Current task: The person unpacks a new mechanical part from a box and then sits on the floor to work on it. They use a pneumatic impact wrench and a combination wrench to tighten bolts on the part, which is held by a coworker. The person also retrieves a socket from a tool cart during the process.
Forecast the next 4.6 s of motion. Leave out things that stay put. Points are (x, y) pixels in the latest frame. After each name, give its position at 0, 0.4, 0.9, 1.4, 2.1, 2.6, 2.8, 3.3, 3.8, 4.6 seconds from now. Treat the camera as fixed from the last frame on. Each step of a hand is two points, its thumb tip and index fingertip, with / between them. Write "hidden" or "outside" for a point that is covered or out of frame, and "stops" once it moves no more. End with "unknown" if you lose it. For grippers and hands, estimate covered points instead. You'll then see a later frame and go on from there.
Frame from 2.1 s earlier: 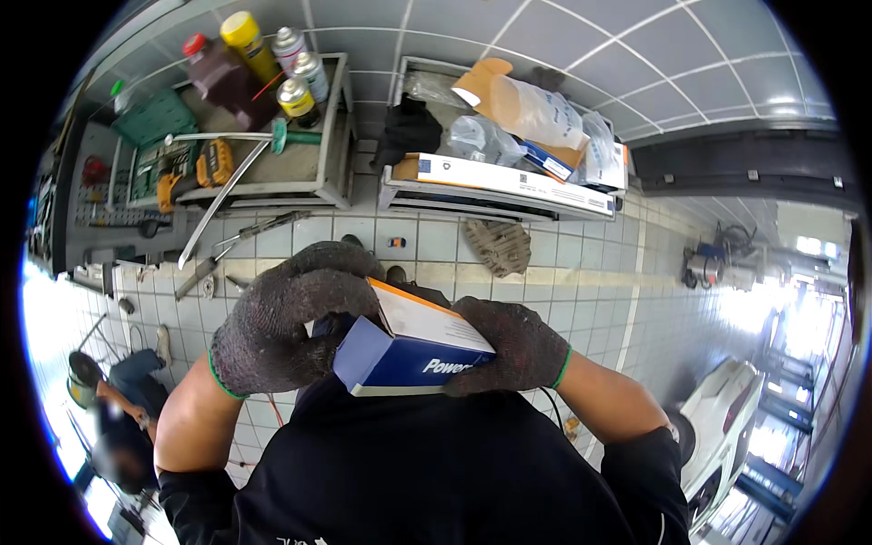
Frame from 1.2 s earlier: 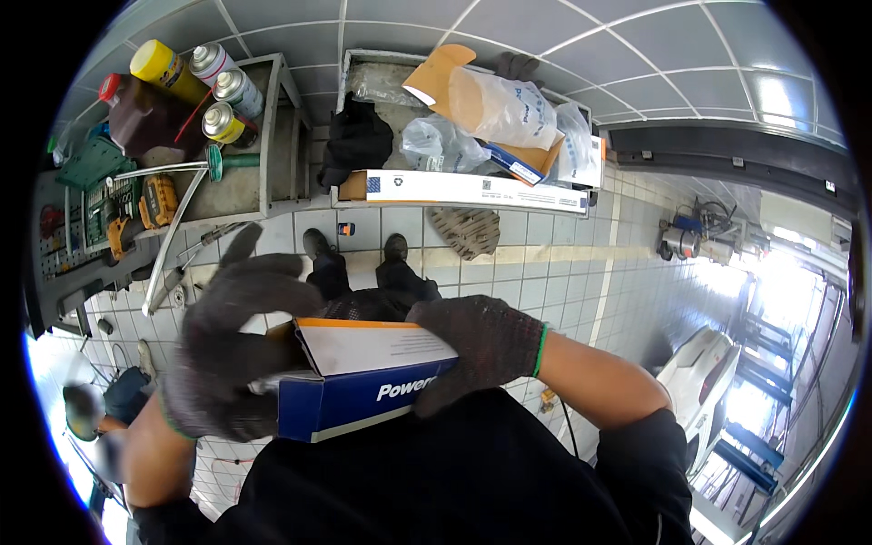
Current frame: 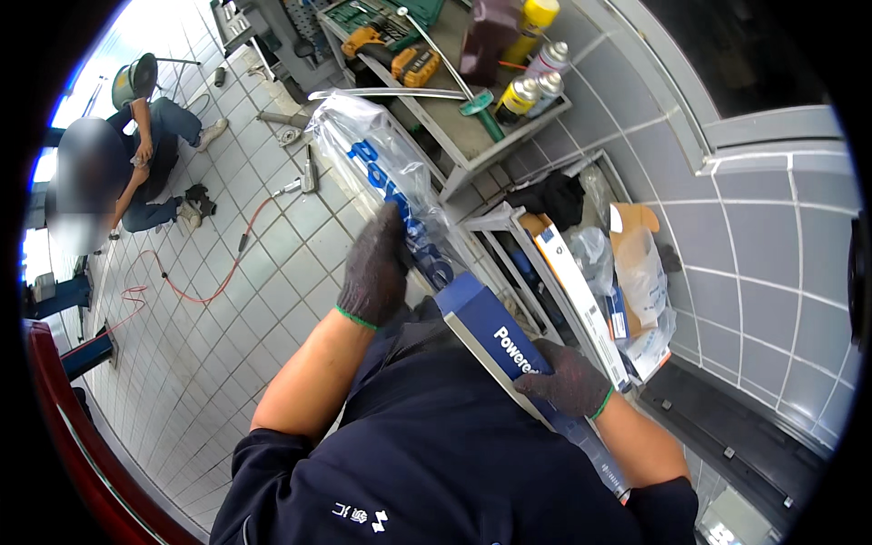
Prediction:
long blue and white cardboard box: (525, 371) (504, 372) (512, 364) (518, 369) (506, 372) (501, 374) (497, 377) (498, 377) (507, 376) (527, 362)
black shock absorber with chrome rod: (436, 270) (414, 278) (428, 255) (433, 259) (409, 281) (400, 305) (390, 315) (392, 309) (405, 316) (434, 267)
clear plastic sleeve with blue lettering: (381, 184) (355, 195) (386, 218) (408, 228) (397, 263) (367, 290) (357, 304) (362, 296) (396, 306) (436, 246)
small metal nut: hidden hidden (349, 117) (357, 116) (311, 116) (284, 167) (266, 191) (291, 193) (305, 187) (349, 121)
left hand: (385, 204)/(413, 201) (345, 182)/(337, 210) (306, 223)/(325, 219) (381, 196)/(372, 176) (357, 227)/(369, 212) (329, 269)/(344, 258) (321, 290)/(328, 286) (306, 307)/(319, 299) (384, 341)/(397, 318) (431, 270)/(444, 241)
right hand: (513, 384)/(526, 358) (491, 385)/(507, 363) (500, 372)/(506, 357) (503, 379)/(519, 363) (502, 387)/(506, 361) (509, 393)/(512, 365) (511, 395)/(514, 364) (512, 397)/(516, 368) (521, 395)/(523, 368) (527, 377)/(528, 346)

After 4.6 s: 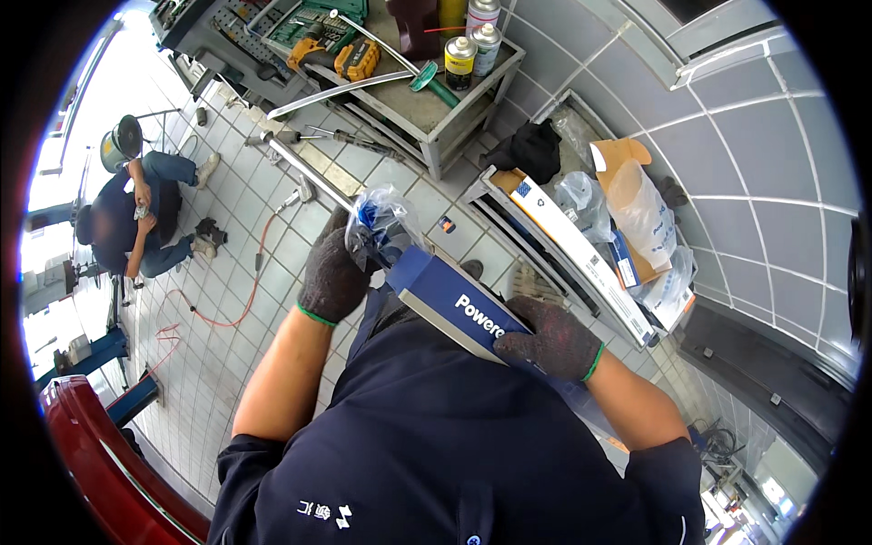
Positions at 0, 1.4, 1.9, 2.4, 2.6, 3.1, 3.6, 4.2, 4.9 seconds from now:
long blue and white cardboard box: (497, 327) (637, 316) (652, 231) stops
black shock absorber with chrome rod: (381, 245) (173, 213) (230, 217) (251, 146) (240, 113) (233, 121) (188, 140) (260, 146) (831, 263)
clear plastic sleeve with blue lettering: (381, 225) (216, 202) (261, 221) (274, 139) (259, 126) (263, 132) (217, 148) (297, 215) (574, 177)
pale cardboard packing insert: hidden (261, 243) (384, 174) stops
left hand: (383, 249)/(386, 218) (139, 213)/(138, 187) (153, 189)/(134, 166) (183, 93)/(162, 43) (120, 120)/(109, 92) (233, 245)/(252, 190) (141, 154)/(184, 100) (279, 297)/(288, 252) (338, 184)/(351, 178)
right hand: (498, 344)/(507, 310) (635, 336)/(644, 288) (595, 214)/(611, 165) (359, 275)/(377, 212) (322, 298)/(352, 224) (263, 310)/(273, 253) (239, 297)/(249, 261) (205, 41)/(238, 40) unknown

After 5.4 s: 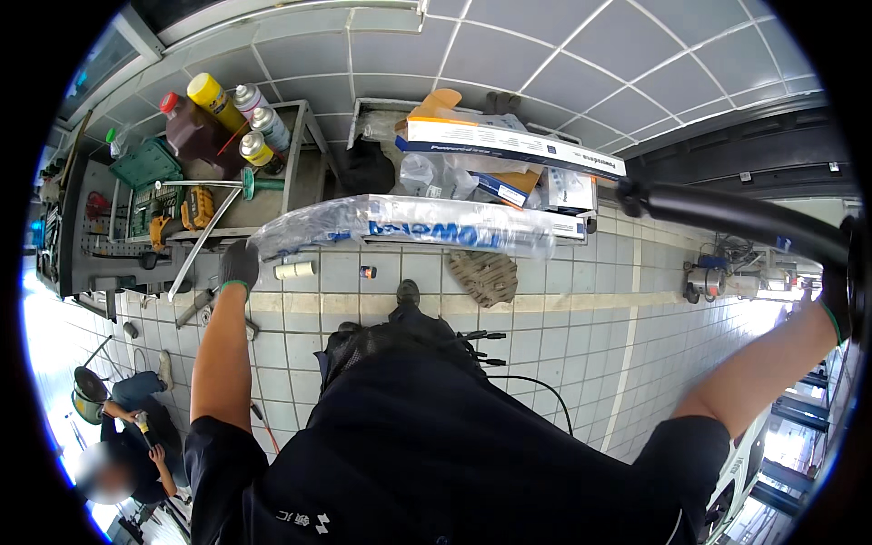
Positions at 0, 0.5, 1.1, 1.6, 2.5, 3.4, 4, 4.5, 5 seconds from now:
black shock absorber with chrome rod: hidden hidden (227, 337) (157, 468) (140, 465) (123, 457) stops
clear plastic sleeve with blue lettering: (402, 225) (437, 240) (264, 392) hidden hidden hidden hidden hidden hidden
small metal nut: hidden hidden (149, 281) (147, 503) hidden hidden hidden hidden hidden
left hand: (254, 242)/(251, 244) (399, 222)/(404, 208) (111, 387)/(73, 329) (148, 499)/(145, 504) (120, 466)/(119, 464) (113, 466)/(114, 468) (116, 471)/(120, 475) (116, 467)/(117, 467) (117, 465)/(120, 467)

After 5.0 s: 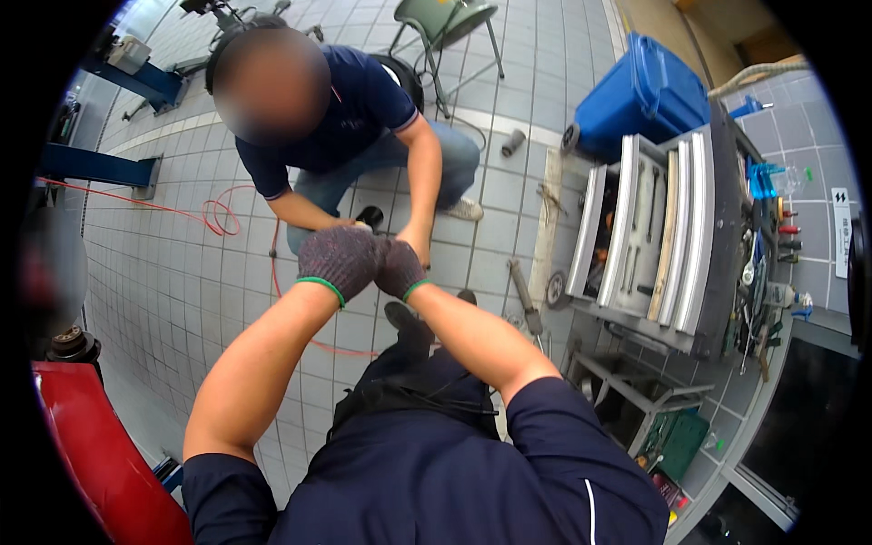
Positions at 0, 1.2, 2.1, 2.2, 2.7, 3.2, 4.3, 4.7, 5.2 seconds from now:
black shock absorber with chrome rod: (386, 252) (423, 235) (412, 238) (414, 238) (393, 229) (402, 226) (416, 232) stops
left hand: (372, 247)/(363, 248) (408, 219)/(404, 210) (412, 211)/(401, 210) (418, 212)/(408, 211) (378, 238)/(376, 234) (349, 313)/(345, 326) (636, 349)/(647, 324) (470, 355)/(454, 341) (432, 359)/(417, 351)
right hand: (366, 262)/(362, 257) (382, 234)/(381, 233) (381, 238)/(382, 228) (386, 237)/(387, 228) (410, 215)/(411, 221) (417, 217)/(419, 223) (707, 363)/(711, 358) (720, 373)/(721, 368) (726, 367)/(725, 365)

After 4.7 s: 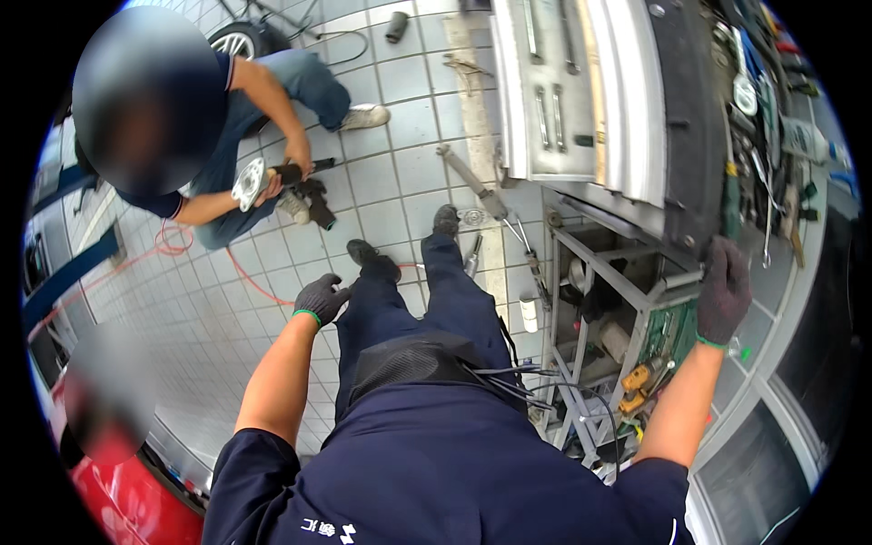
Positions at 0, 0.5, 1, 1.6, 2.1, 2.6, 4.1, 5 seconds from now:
tool cart drawer holding wrenches: (552, 89) (552, 89) (552, 89) (516, 141) (466, 136) (407, 135) stops
left hand: (350, 290)/(337, 280) (330, 305)/(321, 299) (307, 287)/(305, 278) (345, 282)/(344, 274) (374, 255)/(371, 246) (364, 254)/(359, 241) (352, 242)/(347, 228) (350, 229)/(345, 216)
right hand: (721, 241)/(721, 231) (730, 227)/(729, 222) (713, 263)/(715, 253) (525, 132)/(565, 114) unknown

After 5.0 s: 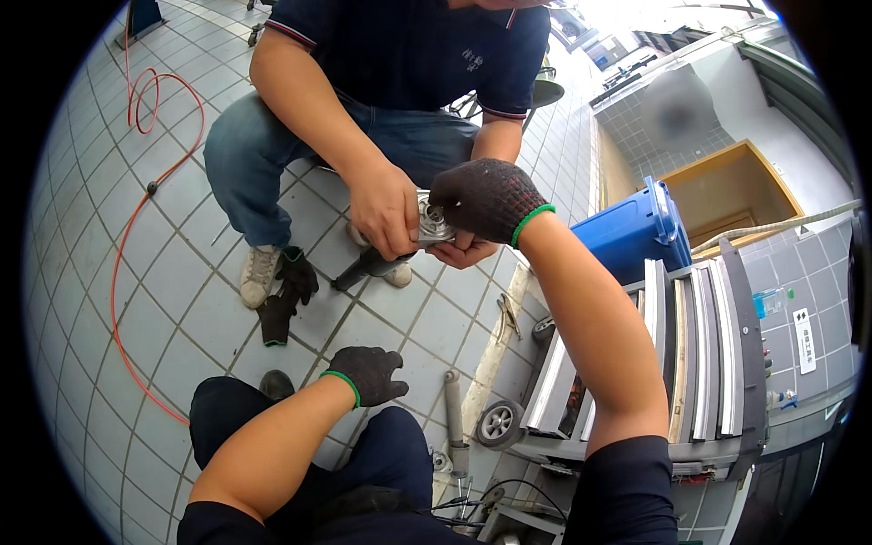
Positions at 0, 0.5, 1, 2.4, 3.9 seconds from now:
right hand: (449, 209)/(445, 205) (440, 207)/(444, 209) (440, 216)/(440, 216) (433, 211)/(429, 221) (449, 196)/(451, 190)

